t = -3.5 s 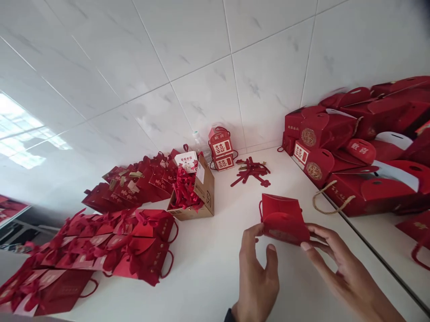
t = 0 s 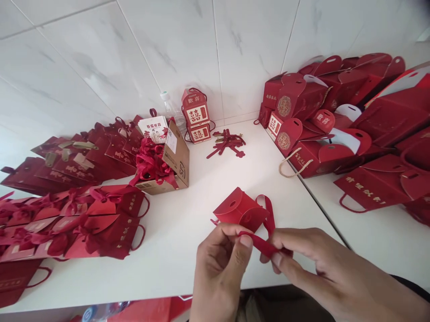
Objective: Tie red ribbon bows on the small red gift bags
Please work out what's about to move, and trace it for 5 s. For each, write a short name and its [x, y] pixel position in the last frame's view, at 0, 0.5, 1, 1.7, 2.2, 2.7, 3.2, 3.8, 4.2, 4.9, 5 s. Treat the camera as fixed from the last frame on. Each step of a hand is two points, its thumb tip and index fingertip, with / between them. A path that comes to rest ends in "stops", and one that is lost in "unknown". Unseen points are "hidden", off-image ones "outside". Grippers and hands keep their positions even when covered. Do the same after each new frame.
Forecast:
small red gift bag with rounded flaps: [240, 213] [242, 220] [244, 222] [246, 221] [245, 222] [246, 222] [247, 224] stops
red satin ribbon: [267, 240] [266, 224] [271, 224] [269, 222] [268, 221] [271, 227] [260, 219] [247, 217] [245, 216] [239, 214] [238, 214]
left hand: [255, 236]/[257, 242] [235, 234]/[245, 230] [242, 228]/[248, 220] [251, 223]/[255, 227] [251, 223]/[253, 218] [245, 221]/[252, 224] [231, 221]/[231, 207] [230, 218]/[227, 209] [236, 221]/[232, 206] [231, 217]/[231, 212] [230, 215]/[232, 218]
right hand: [269, 254]/[267, 256] [265, 227]/[288, 254] [274, 229]/[293, 251] [270, 224]/[288, 245] [269, 224]/[276, 243] [269, 213]/[262, 202] [247, 213]/[246, 222] [238, 214]/[234, 223] [244, 212]/[242, 223] [240, 211]/[236, 222] [239, 212]/[235, 221]

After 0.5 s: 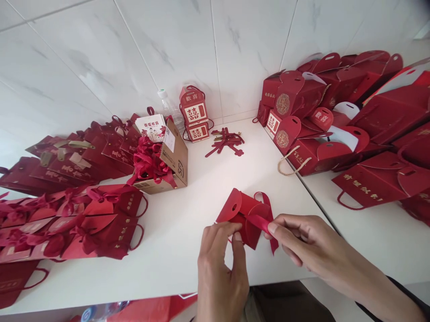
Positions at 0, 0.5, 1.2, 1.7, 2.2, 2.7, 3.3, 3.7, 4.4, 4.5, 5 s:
small red gift bag with rounded flaps: [241, 218] [243, 220] [244, 220] [243, 220] [245, 220] [246, 223] [246, 224] [246, 224] stops
red satin ribbon: [264, 222] [270, 222] [268, 220] [266, 219] [270, 225] [258, 217] [245, 216] [244, 215] [237, 213] [236, 213] [260, 221]
left hand: [233, 233]/[244, 228] [240, 227]/[247, 218] [249, 222]/[254, 226] [249, 222]/[251, 216] [243, 219]/[251, 222] [229, 220]/[230, 206] [228, 217]/[226, 208] [235, 220]/[231, 205] [230, 215]/[230, 211] [229, 214]/[230, 217] [228, 217]/[229, 218]
right hand: [263, 225]/[287, 252] [272, 227]/[292, 248] [269, 222]/[287, 242] [268, 222]/[274, 241] [268, 211]/[260, 200] [246, 212]/[245, 221] [237, 213]/[233, 222] [242, 210]/[240, 221] [238, 210]/[235, 220] [237, 210]/[233, 219] [281, 210]/[271, 194]

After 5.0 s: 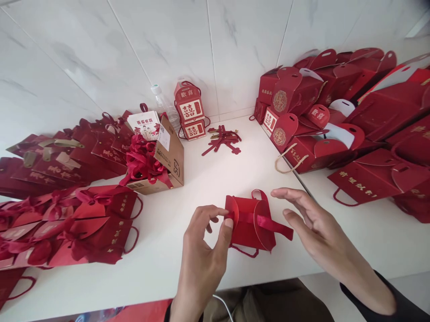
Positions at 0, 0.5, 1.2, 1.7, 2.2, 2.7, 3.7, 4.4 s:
small red gift bag with rounded flaps: [248, 223] [238, 220] [209, 221] [224, 219] [232, 225] stops
red satin ribbon: [259, 221] [222, 213] [204, 216] [226, 211] [229, 213] [230, 216] [231, 212] [225, 213]
left hand: [226, 218]/[228, 218] [174, 205]/[172, 211] [126, 225]/[131, 224] [184, 224]/[197, 218] [185, 219]/[196, 216] [180, 207]/[200, 201] [220, 207]/[232, 214] [220, 214]/[223, 218]
right hand: [280, 208]/[269, 193] [267, 228]/[261, 224] [264, 224]/[257, 218] [258, 217]/[250, 207] [263, 212]/[254, 203] [258, 215]/[245, 206] [244, 203]/[232, 195] [226, 206]/[228, 213]

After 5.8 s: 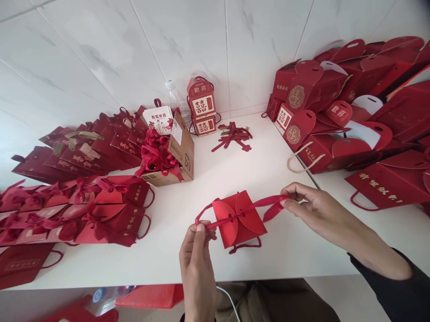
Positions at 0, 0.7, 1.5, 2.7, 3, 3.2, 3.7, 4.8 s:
left hand: [203, 225]/[208, 233] [202, 221]/[204, 228] [212, 209]/[211, 204] [242, 231]/[225, 199] [247, 236]/[227, 200] [248, 233]/[230, 201] [242, 229]/[237, 204] [210, 219]/[216, 218]
right hand: [278, 199]/[281, 203] [264, 200]/[265, 206] [267, 203]/[261, 203] [249, 213]/[241, 214] [245, 212]/[241, 220] [247, 212]/[248, 219] [250, 207]/[241, 204] [264, 203]/[254, 198]

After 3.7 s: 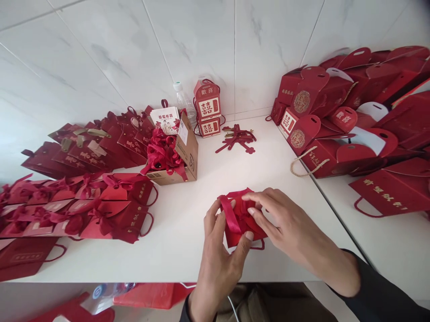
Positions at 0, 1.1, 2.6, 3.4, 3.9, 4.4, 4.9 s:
small red gift bag with rounded flaps: [244, 221] [249, 221] [249, 222] [255, 227] stops
red satin ribbon: [238, 213] [240, 214] [246, 214] [244, 201] [245, 204] [241, 201] [241, 204]
left hand: [246, 230]/[241, 205] [214, 218]/[219, 218] [213, 214]/[213, 223] [245, 204]/[248, 199] [253, 203]/[253, 217] [248, 199]/[249, 210] [245, 201]/[243, 206]
right hand: [254, 207]/[245, 205] [268, 205]/[258, 199] [272, 203]/[270, 208] [256, 210]/[247, 215] [259, 205]/[245, 201] [253, 207]/[246, 210] [249, 200]/[241, 198]

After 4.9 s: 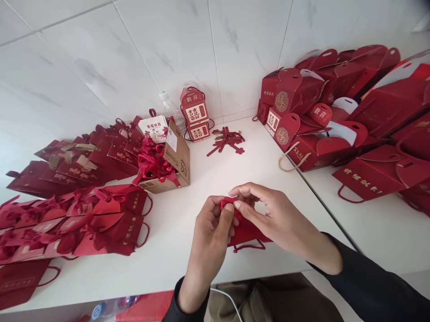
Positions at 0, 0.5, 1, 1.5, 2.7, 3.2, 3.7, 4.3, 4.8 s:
small red gift bag with rounded flaps: [247, 227] [247, 227] [247, 227] [247, 227] [234, 222] [233, 222] [234, 220] [232, 222] [236, 221]
red satin ribbon: [230, 205] [228, 205] [228, 206] [227, 213] [233, 216] [231, 216] [232, 215] [229, 216] [233, 209]
left hand: [233, 201]/[232, 207] [225, 201]/[227, 208] [229, 203]/[230, 216] [231, 212]/[229, 210] [211, 227]/[211, 223] [209, 229]/[211, 234] [217, 235]/[213, 225] [204, 226]/[207, 225] [217, 210]/[233, 208]
right hand: [236, 200]/[229, 199] [239, 208]/[231, 209] [240, 207]/[230, 202] [236, 207]/[229, 207] [252, 201]/[250, 206] [252, 197]/[252, 205] [248, 196]/[248, 198] [247, 196]/[249, 204] [240, 193]/[239, 197]

